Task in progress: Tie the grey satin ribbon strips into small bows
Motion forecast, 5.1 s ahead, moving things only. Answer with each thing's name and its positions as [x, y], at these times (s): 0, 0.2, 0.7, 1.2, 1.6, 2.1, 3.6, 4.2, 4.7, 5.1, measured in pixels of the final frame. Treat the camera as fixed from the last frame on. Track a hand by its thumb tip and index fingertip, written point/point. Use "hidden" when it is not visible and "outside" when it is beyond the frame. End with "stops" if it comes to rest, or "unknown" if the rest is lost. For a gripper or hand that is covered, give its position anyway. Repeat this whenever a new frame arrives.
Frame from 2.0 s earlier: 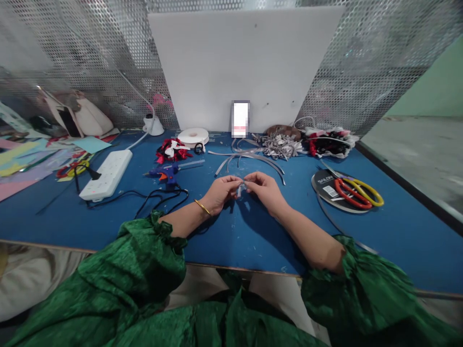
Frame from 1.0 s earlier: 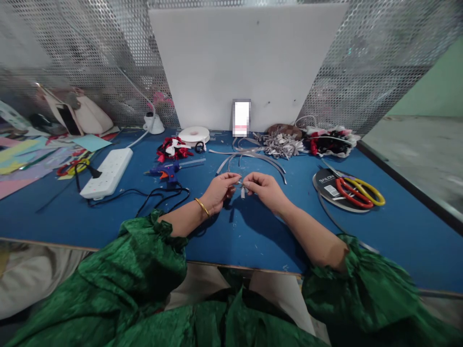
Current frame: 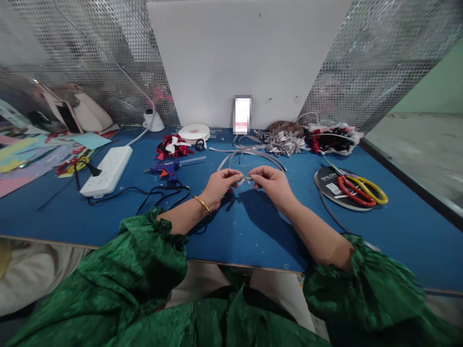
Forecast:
small grey satin ribbon bow: [245, 178] [245, 178] [246, 178] [246, 179] [246, 177] [246, 178] [254, 189] [248, 179] stops
left hand: [245, 176]/[241, 176] [242, 175]/[238, 177] [246, 174]/[244, 179] [246, 177]/[242, 181] [244, 170]/[241, 177] [249, 178]/[246, 183] [255, 185]/[249, 192] [250, 178]/[248, 185] [246, 176]/[243, 177] [245, 174]/[243, 178]
right hand: [251, 176]/[250, 177] [250, 176]/[250, 177] [252, 171]/[250, 176] [249, 173]/[251, 182] [249, 173]/[254, 182] [247, 177]/[253, 186] [248, 177]/[252, 183] [252, 170]/[252, 179] [255, 167]/[254, 176] [248, 177]/[252, 180]

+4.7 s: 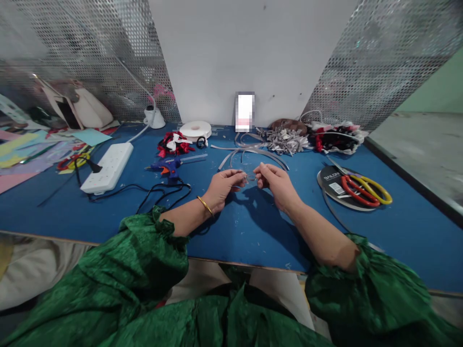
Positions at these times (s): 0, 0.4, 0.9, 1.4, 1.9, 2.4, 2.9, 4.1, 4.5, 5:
small grey satin ribbon bow: [247, 177] [248, 179] [249, 178] [242, 188] hidden hidden hidden hidden hidden hidden
grey satin ribbon strip: [269, 155] [269, 155] [269, 155] [269, 155] [269, 155] [269, 155] [268, 154] [269, 160] [278, 153] [250, 88]
left hand: [248, 174]/[245, 176] [247, 172]/[245, 176] [246, 172]/[244, 175] [234, 160]/[241, 173] [235, 164]/[242, 175] [251, 182]/[247, 187] [250, 185]/[249, 188] [247, 178]/[247, 185] [250, 172]/[249, 181] [253, 103]/[256, 118]
right hand: [258, 165]/[256, 174] [251, 175]/[254, 178] [256, 167]/[256, 175] [244, 187]/[249, 193] [266, 165]/[264, 166] [246, 189]/[247, 188] [281, 170]/[286, 171] [295, 154]/[290, 157] [317, 152]/[315, 153] [269, 103]/[262, 85]

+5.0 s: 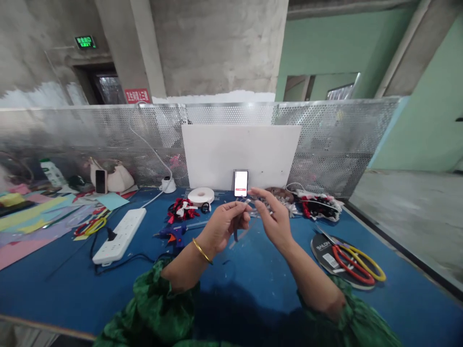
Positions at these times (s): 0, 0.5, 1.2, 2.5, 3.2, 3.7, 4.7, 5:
grey satin ribbon strip: [245, 206] [240, 217] [248, 205] [237, 207] [239, 209] [239, 209] [245, 208] [249, 211]
left hand: [248, 206]/[251, 212] [250, 206]/[253, 213] [246, 202]/[257, 211] [238, 197]/[239, 188] [240, 199]/[240, 186] [240, 198]/[239, 185] [255, 220]/[259, 204] [258, 219]/[259, 203]
right hand: [258, 203]/[253, 192] [253, 208]/[244, 205] [257, 203]/[250, 202] [251, 212]/[245, 213] [250, 213]/[245, 213] [249, 215]/[243, 215] [253, 208]/[253, 210] [254, 207]/[255, 209]

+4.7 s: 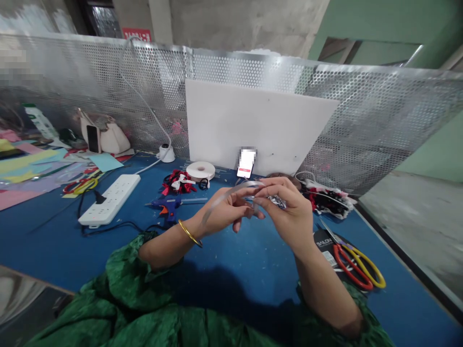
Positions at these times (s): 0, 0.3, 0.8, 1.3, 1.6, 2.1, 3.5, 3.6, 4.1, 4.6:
grey satin ribbon strip: [250, 197] [255, 202] [258, 202] [259, 202] [258, 199] [259, 198] [259, 198] [257, 196] [240, 192] [243, 191]
left hand: [259, 211]/[265, 191] [263, 211]/[266, 190] [260, 213]/[268, 189] [258, 204]/[268, 191] [262, 208]/[268, 193] [262, 209]/[270, 197] [259, 203]/[268, 191] [256, 199]/[264, 186] [244, 180]/[247, 169] [251, 186]/[250, 173]
right hand: [259, 197]/[259, 199] [260, 195]/[262, 198] [261, 193]/[265, 198] [262, 192]/[266, 194] [261, 191]/[264, 195] [268, 191]/[260, 180] [263, 189]/[256, 188] [261, 189]/[255, 187] [248, 199]/[241, 200] [249, 199]/[243, 201]

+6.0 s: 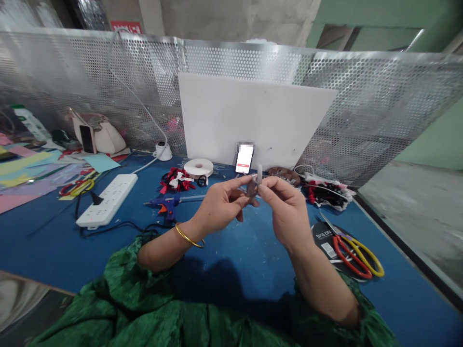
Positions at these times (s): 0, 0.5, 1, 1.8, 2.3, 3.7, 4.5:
left hand: [253, 199]/[258, 174] [251, 203]/[257, 180] [252, 208]/[263, 184] [260, 206]/[263, 179] [252, 195]/[255, 174] [260, 210]/[268, 189] [253, 195]/[256, 177]
right hand: [260, 188]/[259, 194] [259, 198]/[263, 209] [249, 192]/[261, 188] [250, 193]/[246, 193] [266, 188]/[265, 197] [253, 198]/[251, 194] [252, 191]/[255, 201]

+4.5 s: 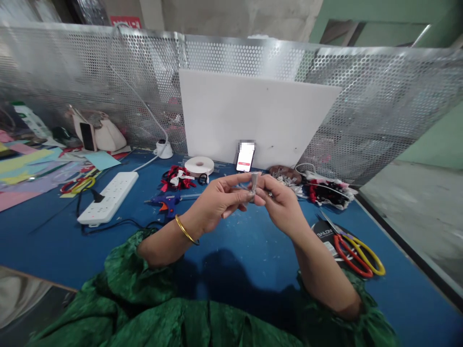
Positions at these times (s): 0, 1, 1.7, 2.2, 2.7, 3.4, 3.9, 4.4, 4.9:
grey satin ribbon strip: [254, 188] [256, 188] [258, 228] [251, 236] [243, 233] [248, 234] [249, 232] [250, 238] [247, 235]
left hand: [256, 193]/[258, 175] [254, 196]/[260, 183] [255, 231]/[258, 216] [252, 232]/[256, 233] [247, 218]/[255, 230] [247, 231]/[250, 225] [250, 232]/[247, 232] [253, 232]/[248, 242] [253, 230]/[246, 234]
right hand: [254, 190]/[258, 199] [259, 189]/[258, 203] [265, 218]/[265, 232] [253, 228]/[255, 233] [246, 233]/[252, 239] [252, 227]/[255, 235] stops

